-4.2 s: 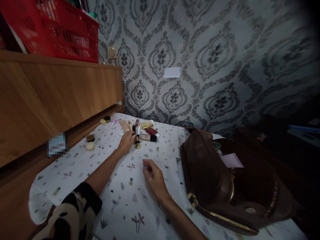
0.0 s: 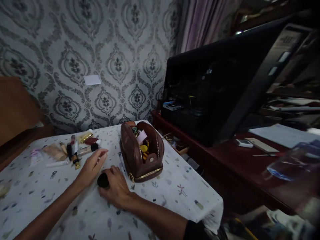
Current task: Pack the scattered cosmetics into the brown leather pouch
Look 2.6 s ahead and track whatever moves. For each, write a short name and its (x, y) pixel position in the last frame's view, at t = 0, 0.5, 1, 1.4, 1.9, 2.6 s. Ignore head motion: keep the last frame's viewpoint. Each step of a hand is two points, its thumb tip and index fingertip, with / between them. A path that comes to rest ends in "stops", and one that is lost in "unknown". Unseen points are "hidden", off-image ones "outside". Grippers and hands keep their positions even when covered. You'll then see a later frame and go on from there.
small round jar with dark green lid: (103, 181) (103, 181) (103, 181) (103, 177) (110, 168) (121, 159)
pale pink tube: (142, 137) (143, 134) (141, 142) (141, 142) (141, 142) (134, 138)
left hand: (107, 154)/(110, 152) (149, 136)/(147, 132) (145, 134)/(140, 135) (143, 133)/(138, 135) (140, 134)/(137, 135) (137, 143)/(136, 136)
right hand: (98, 189)/(100, 176) (98, 193)/(102, 175) (101, 190)/(105, 176) (99, 187)/(102, 174) (109, 175)/(111, 165) (119, 167)/(115, 153)

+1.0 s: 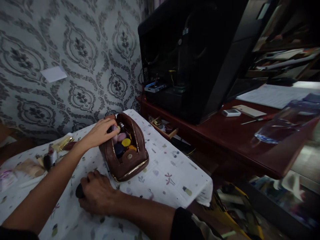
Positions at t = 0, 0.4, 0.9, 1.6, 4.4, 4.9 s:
small round jar with dark green lid: (81, 191) (74, 190) (79, 180) (84, 168) hidden hidden
pale pink tube: (120, 137) (120, 137) (120, 137) (111, 135) (116, 131) (116, 131)
brown leather pouch: (125, 149) (125, 149) (124, 148) (124, 142) (123, 151) (124, 151)
left hand: (119, 129)/(116, 130) (116, 128)/(113, 131) (113, 130)/(113, 132) (114, 141)/(113, 132) (114, 137)/(117, 124) (114, 135)/(117, 121)
right hand: (78, 203)/(83, 185) (69, 204)/(75, 186) (77, 189)/(80, 175) (81, 180)/(76, 163) unknown

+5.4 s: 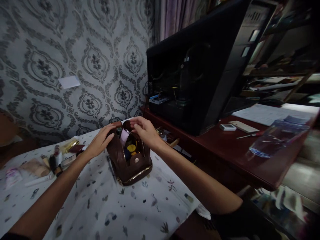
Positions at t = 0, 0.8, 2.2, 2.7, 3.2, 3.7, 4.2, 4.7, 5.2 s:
dark red bottle with white cap: (77, 148) (77, 148) (77, 148) (80, 149) (81, 147) (82, 149) (83, 152) (90, 160) (90, 171)
left hand: (113, 134)/(117, 127) (86, 176)/(88, 166) (78, 163)/(77, 156) (76, 152)/(78, 147) (81, 149)/(79, 146) (82, 148)/(79, 148) (83, 158)/(85, 150) (89, 157)/(90, 152) (87, 165)/(89, 162)
right hand: (135, 125)/(128, 122) (94, 196)/(90, 190) (90, 195)/(87, 189) (88, 195)/(88, 188) (89, 195)/(88, 188) (89, 194)/(88, 189) (89, 194)/(87, 189) (89, 194)/(87, 189) (98, 178)/(99, 160)

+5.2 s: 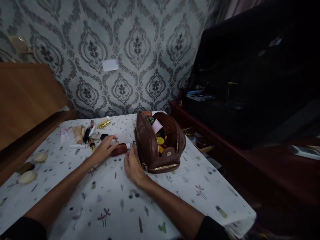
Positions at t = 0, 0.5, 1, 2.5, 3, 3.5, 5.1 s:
dark red bottle with white cap: (119, 149) (117, 154) (112, 161) (133, 162) (128, 172) (133, 168) (173, 129)
left hand: (118, 143)/(119, 141) (117, 158)/(118, 150) (112, 152)/(113, 157) (147, 144)/(157, 143) (153, 148)/(155, 148) (153, 144)/(154, 149) (166, 152)/(161, 156)
right hand: (125, 157)/(128, 142) (125, 154)/(127, 145) (117, 159)/(118, 157) (130, 163)/(133, 160) (126, 174)/(128, 169) (129, 176)/(130, 168) (170, 129)/(172, 129)

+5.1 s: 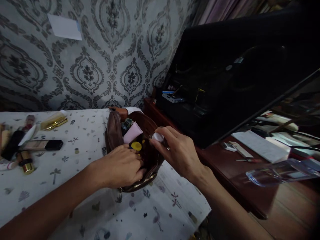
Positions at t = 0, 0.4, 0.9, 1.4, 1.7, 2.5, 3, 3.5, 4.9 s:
dark red bottle with white cap: (157, 140) (153, 141) (149, 145) (154, 142) (155, 143) (154, 142) (151, 142) hidden hidden
left hand: (145, 168)/(139, 170) (144, 169)/(134, 172) (143, 169)/(135, 172) (144, 163)/(141, 163) (145, 163)/(145, 161) (143, 161)/(143, 164) (142, 162)/(145, 162) (144, 163)/(145, 160) (148, 164)/(147, 163)
right hand: (152, 138)/(154, 137) (151, 141)/(154, 140) (148, 146)/(148, 143) (153, 143)/(153, 140) (153, 145)/(153, 142) (152, 143)/(153, 139) (149, 141)/(148, 135) (148, 142)/(145, 132) (150, 142)/(148, 141)

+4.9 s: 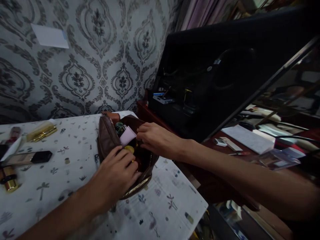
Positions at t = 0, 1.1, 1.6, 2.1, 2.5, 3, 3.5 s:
pale pink tube: (127, 136) (123, 139) (115, 130) (117, 125) (115, 128) (123, 133) (130, 137)
left hand: (139, 168)/(139, 167) (115, 179)/(130, 171) (116, 180)/(130, 170) (117, 181)/(134, 169) (118, 180)/(134, 169) (113, 183)/(128, 168) (77, 180)/(84, 163)
right hand: (141, 145)/(140, 144) (133, 137)/(127, 137) (118, 131)/(114, 127) (117, 127)/(116, 129) (121, 132)/(117, 125) (139, 150)/(133, 152) outside

